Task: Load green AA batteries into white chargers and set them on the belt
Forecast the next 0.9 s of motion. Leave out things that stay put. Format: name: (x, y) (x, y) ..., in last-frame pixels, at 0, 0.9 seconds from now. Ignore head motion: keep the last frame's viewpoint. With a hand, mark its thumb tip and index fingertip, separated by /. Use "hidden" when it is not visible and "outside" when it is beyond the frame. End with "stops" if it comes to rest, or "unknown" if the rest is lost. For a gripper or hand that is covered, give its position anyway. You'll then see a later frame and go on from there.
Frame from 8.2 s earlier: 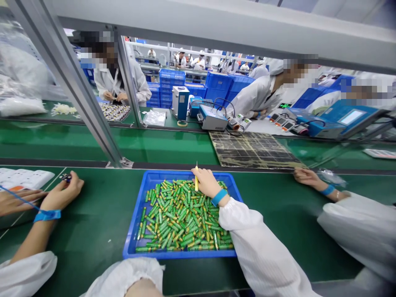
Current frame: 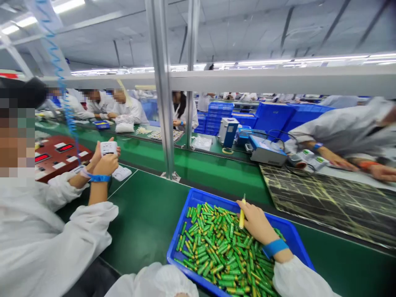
left hand: (105, 139)/(123, 144) (110, 145)/(129, 152)

